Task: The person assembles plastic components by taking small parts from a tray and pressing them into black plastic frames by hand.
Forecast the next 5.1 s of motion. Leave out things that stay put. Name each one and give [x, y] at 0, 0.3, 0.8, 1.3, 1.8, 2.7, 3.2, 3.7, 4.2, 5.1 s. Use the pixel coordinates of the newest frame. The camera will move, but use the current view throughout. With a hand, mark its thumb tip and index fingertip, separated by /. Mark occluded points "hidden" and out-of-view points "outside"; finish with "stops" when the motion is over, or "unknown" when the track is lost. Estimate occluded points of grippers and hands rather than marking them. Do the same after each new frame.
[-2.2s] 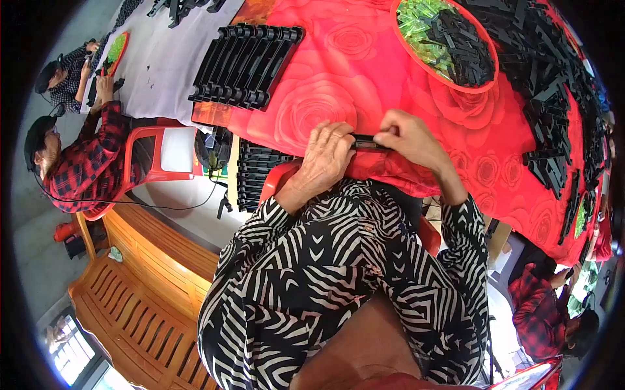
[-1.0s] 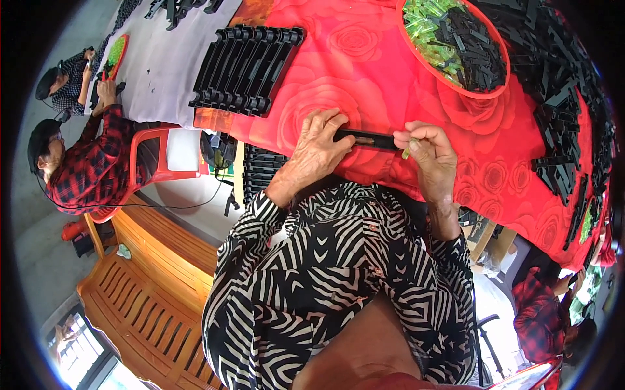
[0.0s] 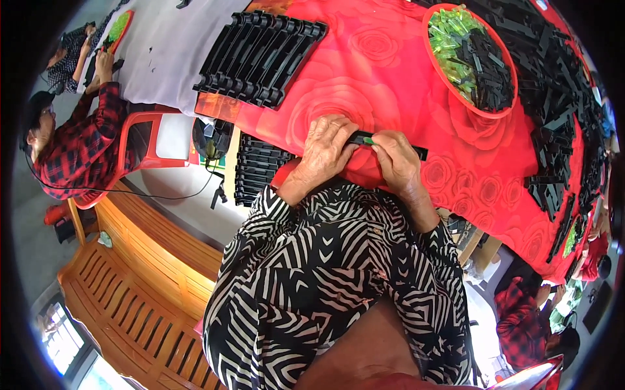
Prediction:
small translucent green vial: [368, 140] [368, 141] [369, 143] [367, 142] [368, 142] hidden hidden hidden [340, 138] [423, 161]
left hand: [354, 147]/[356, 126] [356, 147]/[358, 126] [358, 147]/[360, 126] [358, 146]/[360, 126] [360, 145]/[361, 125] [375, 149]/[372, 143] [371, 151]/[370, 144] [373, 149]/[371, 141] [343, 141]/[337, 134] [384, 169]/[390, 156]
right hand: [377, 148]/[376, 136] [377, 145]/[377, 136] [378, 147]/[378, 142] [378, 148]/[376, 142] [378, 144]/[377, 134] [387, 124]/[384, 115] [372, 95]/[369, 111] [380, 94]/[372, 105] [431, 167]/[428, 161] [425, 163]/[427, 157]

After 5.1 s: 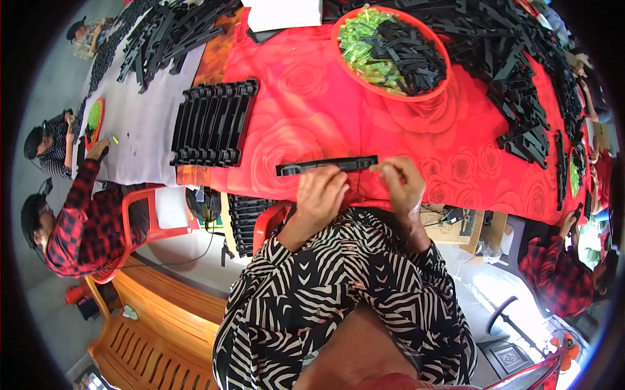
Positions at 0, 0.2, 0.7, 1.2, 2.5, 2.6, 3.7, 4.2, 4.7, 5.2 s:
small translucent green vial: [376, 168] [395, 144] [397, 139] stops
small black plastic clip: hidden hidden hidden [409, 84] [346, 189] [345, 188] [325, 167] [326, 168] [324, 170] hidden
left hand: [345, 187]/[343, 174] [330, 174]/[318, 152] [326, 171]/[314, 153] [328, 170]/[314, 151] [339, 192]/[340, 186] [339, 191]/[339, 185] [310, 177]/[308, 172] [309, 180]/[307, 175] [312, 181]/[310, 173] [317, 183]/[320, 171]
right hand: [382, 168]/[383, 161] [402, 138]/[404, 134] [402, 87]/[405, 79] [404, 91]/[412, 89] [355, 190]/[355, 183] [354, 188]/[355, 182] [344, 162]/[344, 161] [345, 165]/[345, 166] [339, 166]/[340, 164] [340, 167]/[342, 164]

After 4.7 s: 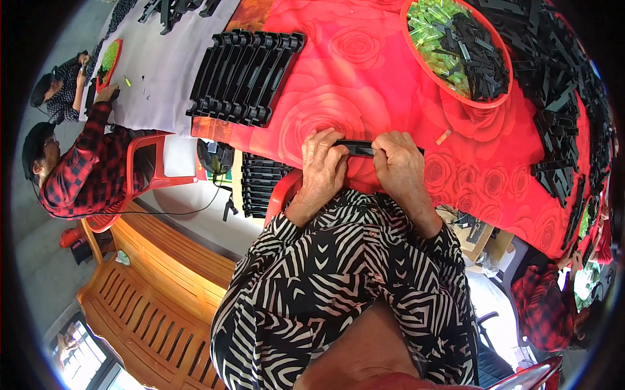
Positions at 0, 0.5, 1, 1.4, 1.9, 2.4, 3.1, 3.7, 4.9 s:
left hand: [343, 157]/[344, 150] [348, 160]/[354, 149] [348, 159]/[352, 149] [348, 157]/[354, 150] [348, 155]/[356, 149] [341, 136]/[339, 126] [354, 143]/[352, 135] [354, 146]/[352, 140] [354, 168]/[357, 149]

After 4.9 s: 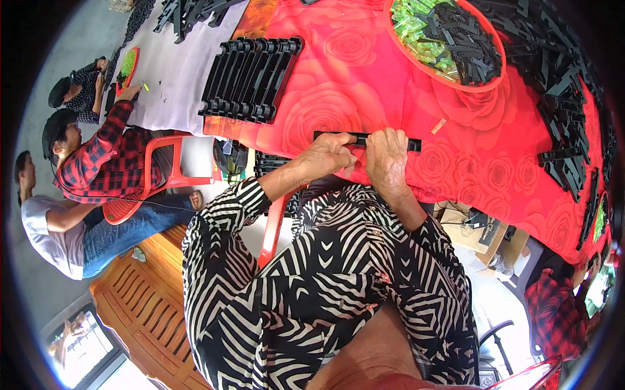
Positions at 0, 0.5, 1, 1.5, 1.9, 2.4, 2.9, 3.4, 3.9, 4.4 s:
long black plastic frame: [366, 140] [370, 138] [373, 139] [376, 138] [383, 140] stops
small translucent green vial: [438, 126] [438, 126] [438, 126] [438, 126] [438, 126] [423, 131] [407, 137] [391, 143] stops
left hand: [354, 160]/[360, 143] [360, 130]/[361, 121] [367, 143]/[364, 131] [368, 140]/[363, 128] [374, 142]/[366, 129] [379, 142]/[370, 132] stops
right hand: [369, 143]/[373, 144] [374, 147]/[374, 144] [380, 144]/[383, 146] [417, 134]/[421, 128] [407, 140]/[410, 140] [435, 122]/[446, 121] [432, 139]/[430, 133] [403, 144]/[403, 136] stops

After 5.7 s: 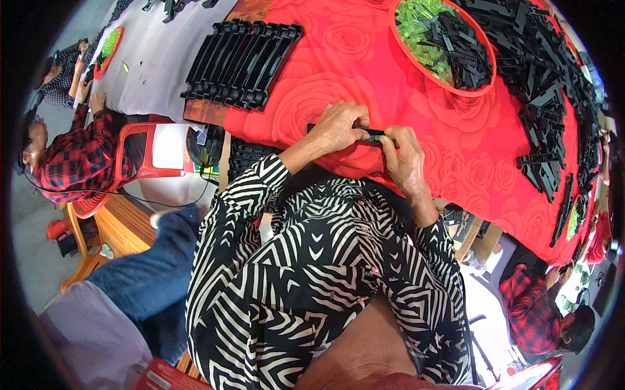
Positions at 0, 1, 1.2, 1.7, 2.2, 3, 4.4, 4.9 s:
left hand: [364, 136]/[358, 126] [364, 138]/[359, 129] [363, 137]/[360, 127] [363, 137]/[359, 128] [363, 137]/[358, 130] [365, 138]/[360, 128] [368, 133]/[366, 125] [381, 138]/[376, 130]

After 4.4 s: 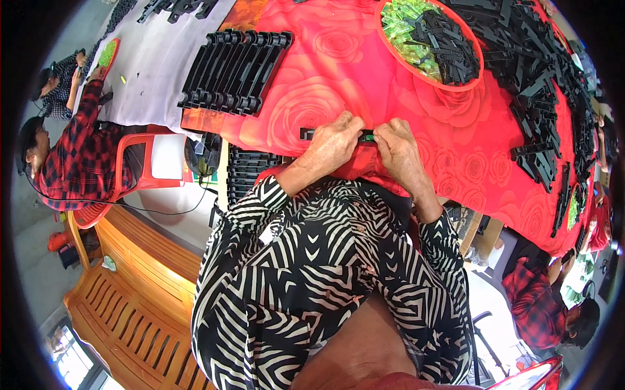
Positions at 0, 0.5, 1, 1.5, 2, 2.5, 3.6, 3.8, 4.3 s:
left hand: [361, 134]/[358, 127] [374, 138]/[368, 130] [375, 138]/[371, 132] [372, 139]/[370, 135] [370, 144]/[369, 141] [373, 142]/[371, 139] [341, 128]/[332, 117] [325, 134]/[318, 123] [328, 137]/[322, 127]
right hand: [378, 136]/[378, 133] [378, 138]/[378, 131] [382, 124]/[383, 120] [377, 93]/[377, 106] [371, 97]/[365, 122] [373, 93]/[365, 120] [427, 124]/[426, 131] [433, 123]/[433, 128] [379, 156]/[389, 129]

